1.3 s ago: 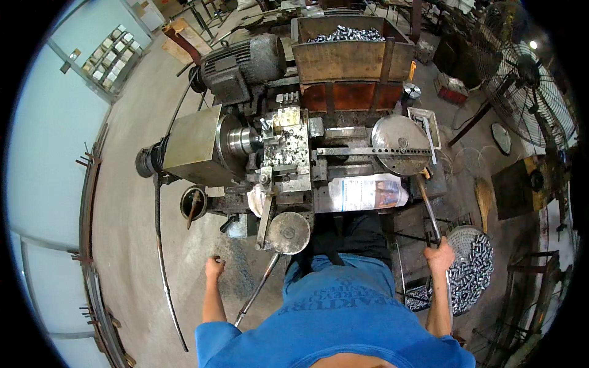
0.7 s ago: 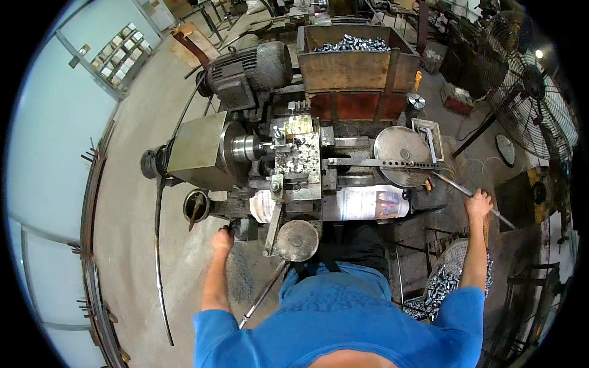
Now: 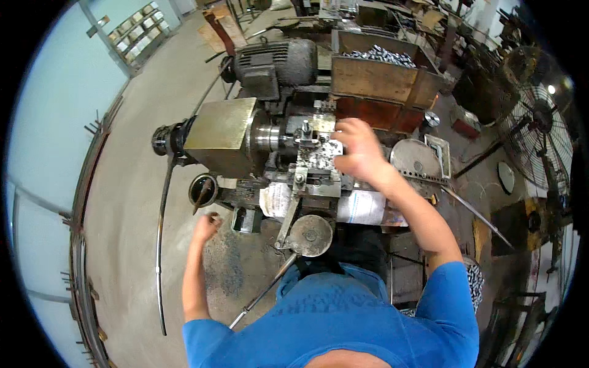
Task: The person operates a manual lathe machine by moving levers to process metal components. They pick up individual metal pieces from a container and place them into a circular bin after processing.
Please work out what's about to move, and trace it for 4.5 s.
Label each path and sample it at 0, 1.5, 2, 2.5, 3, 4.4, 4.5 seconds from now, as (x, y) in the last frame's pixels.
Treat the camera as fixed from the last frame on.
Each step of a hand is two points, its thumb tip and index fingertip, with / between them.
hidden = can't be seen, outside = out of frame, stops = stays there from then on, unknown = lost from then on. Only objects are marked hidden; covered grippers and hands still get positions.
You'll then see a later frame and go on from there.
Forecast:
long dark chuck clamping lever: (159, 244) (159, 244) (159, 244) (174, 235) (175, 255) (152, 248) (152, 248)
small shiny metal piece: hidden hidden (438, 279) (436, 213) (279, 138) stops
left hand: (221, 221)/(217, 216) (170, 230)/(171, 232) (170, 233)/(169, 232) (183, 236)/(182, 235) (191, 270)/(179, 264) (233, 233)/(227, 229) (228, 228)/(228, 224)
right hand: (339, 156)/(335, 137) (457, 262)/(460, 262) (432, 288)/(437, 283) (436, 232)/(434, 220) (288, 153)/(288, 145) (388, 159)/(386, 147) (432, 183)/(431, 173)

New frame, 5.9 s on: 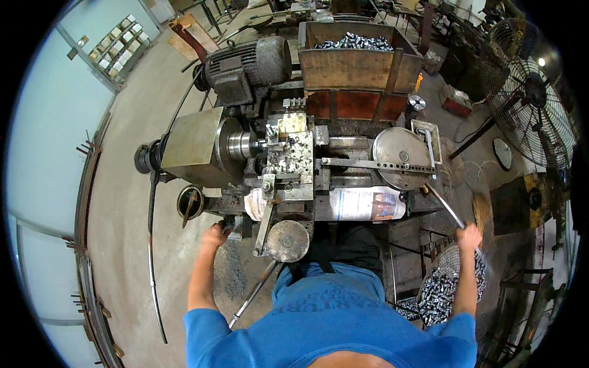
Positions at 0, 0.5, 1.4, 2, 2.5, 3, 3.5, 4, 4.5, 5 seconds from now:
long steel feed lever: (458, 221) (471, 200) (473, 213) stops
long dark chuck clamping lever: (151, 258) (151, 258) (173, 256) (163, 243) (152, 230) (167, 244) (178, 242) (182, 255) (159, 256) (154, 260)
small shiny metal piece: hidden hidden hidden hidden (429, 276) (439, 268) (317, 147) (267, 135) (264, 135) (261, 143)
left hand: (230, 230)/(222, 225) (231, 233)/(223, 231) (182, 259)/(170, 262) (171, 249)/(170, 249) (167, 239)/(168, 242) (175, 245)/(176, 245) (182, 251)/(171, 248) (186, 275)/(175, 271) (153, 275)/(151, 271) (184, 247)/(180, 244)
right hand: (461, 230)/(468, 228) (458, 206)/(472, 191) (257, 162)/(257, 155) (361, 117)/(358, 86) (431, 275)/(435, 275) (435, 271)/(438, 271) (323, 185)/(305, 165) (262, 154)/(263, 145) (249, 144)/(257, 138) (306, 150)/(306, 139)

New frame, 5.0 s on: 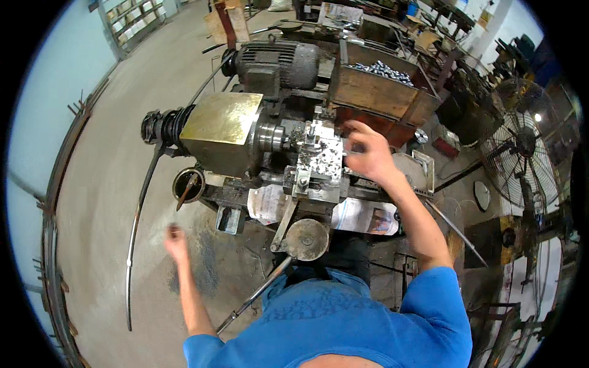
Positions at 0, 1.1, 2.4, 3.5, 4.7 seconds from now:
long steel feed lever: (458, 232) (423, 268) (459, 238) stops
long dark chuck clamping lever: (133, 236) (133, 236) (133, 236) (162, 227) (143, 202)
small shiny metal piece: (288, 140) (288, 140) (288, 140) (333, 114) hidden
left hand: (177, 229)/(173, 225) (209, 254)/(209, 248) (231, 229)/(224, 225) (175, 232)/(173, 233) (163, 217)/(161, 219)
right hand: (351, 156)/(352, 147) (418, 282)/(425, 279) (436, 242)/(453, 226) (339, 128)/(340, 125) (414, 304)/(418, 300)

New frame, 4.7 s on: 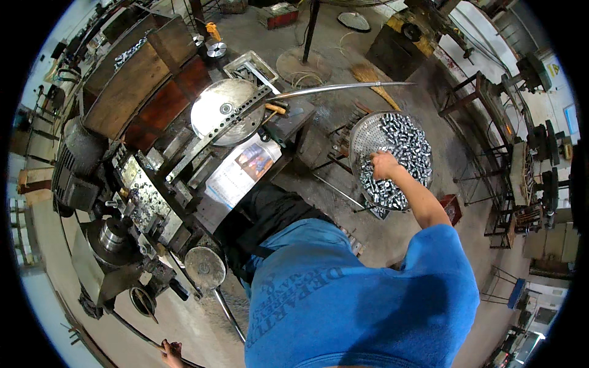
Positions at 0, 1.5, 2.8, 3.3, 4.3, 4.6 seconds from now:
long steel feed lever: (343, 86) hidden (343, 89) (356, 118) (352, 95) (344, 77)
long dark chuck clamping lever: (152, 341) (178, 349) (168, 364) stops
lathe carriage with tool posts: (145, 202) (145, 202) (145, 202) (158, 196) (164, 194) (171, 188)
small shiny metal piece: (373, 158) (121, 213) (125, 216) stops
left hand: (162, 340)/(164, 340) (195, 352)/(196, 355) (185, 295)/(181, 291) (207, 317)/(202, 316) (186, 284)/(184, 292) (191, 286)/(185, 290)
right hand: (376, 173)/(376, 165) (127, 218)/(123, 212) (291, 97)/(283, 86) (361, 129)/(363, 119) (355, 98)/(356, 90) (340, 84)/(342, 66)

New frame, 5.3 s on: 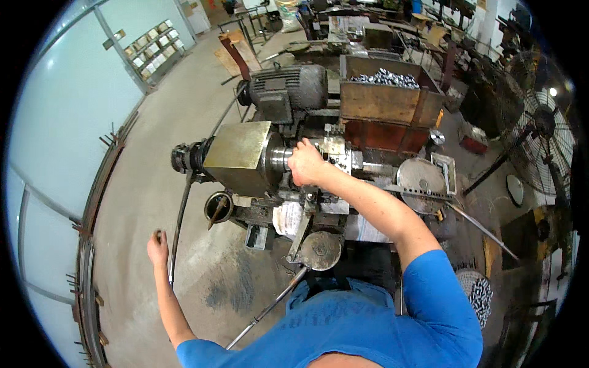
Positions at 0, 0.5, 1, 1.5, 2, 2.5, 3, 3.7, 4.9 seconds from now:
long dark chuck clamping lever: (174, 248) (196, 259) (194, 245) (190, 223) (196, 243) (195, 249) (194, 264) (182, 260) (173, 259)
lathe carriage with tool posts: (329, 166) (329, 166) (329, 166) (329, 166) (329, 166) (329, 166) (329, 166) (329, 166) (330, 180)
small shiny metal piece: hidden hidden hidden (446, 301) (440, 298) (469, 246) (298, 159) (290, 159) (295, 164)
left hand: (166, 238)/(162, 238) (205, 263)/(196, 267) (198, 254)/(195, 251) (198, 241)/(197, 243) (199, 247)/(199, 249) (205, 251)/(205, 252) (208, 272)/(200, 271) (186, 273)/(183, 272) (239, 253)/(234, 247)
right hand: (298, 178)/(297, 170) (304, 167)/(307, 161) (381, 160)/(379, 139) (443, 303)/(447, 303) (439, 298)/(443, 299) (466, 257)/(463, 252) (309, 175)/(309, 168) (293, 165)/(295, 160) (482, 240)/(487, 231)

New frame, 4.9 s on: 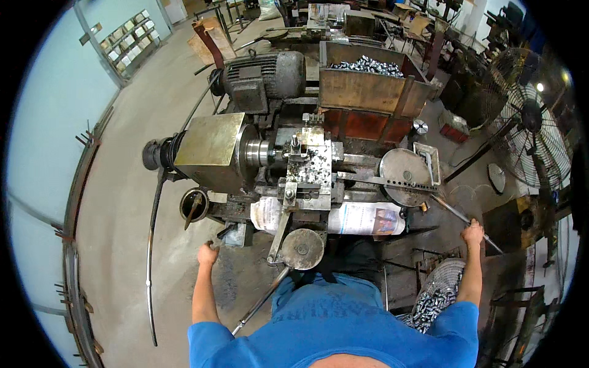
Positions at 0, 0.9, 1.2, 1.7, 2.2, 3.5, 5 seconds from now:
long steel feed lever: (469, 222) (433, 256) (461, 222) (472, 221) stops
small black switch handle: (225, 232) (228, 233) (229, 238) (226, 241) (248, 231) hidden hidden
lathe carriage with tool posts: (309, 170) (300, 171) (294, 176) (314, 165) stops
left hand: (219, 249)/(214, 243) (226, 239)/(223, 231) (237, 239)/(229, 241) (229, 251)/(222, 246) (160, 246)/(161, 247) (202, 218)/(201, 215) (315, 210)/(316, 196)
right hand: (467, 231)/(472, 223) (432, 270)/(440, 266) (459, 226)/(463, 220) (433, 215)/(444, 193) (278, 168)/(278, 156) (434, 253)/(439, 254) (320, 241)/(317, 231)

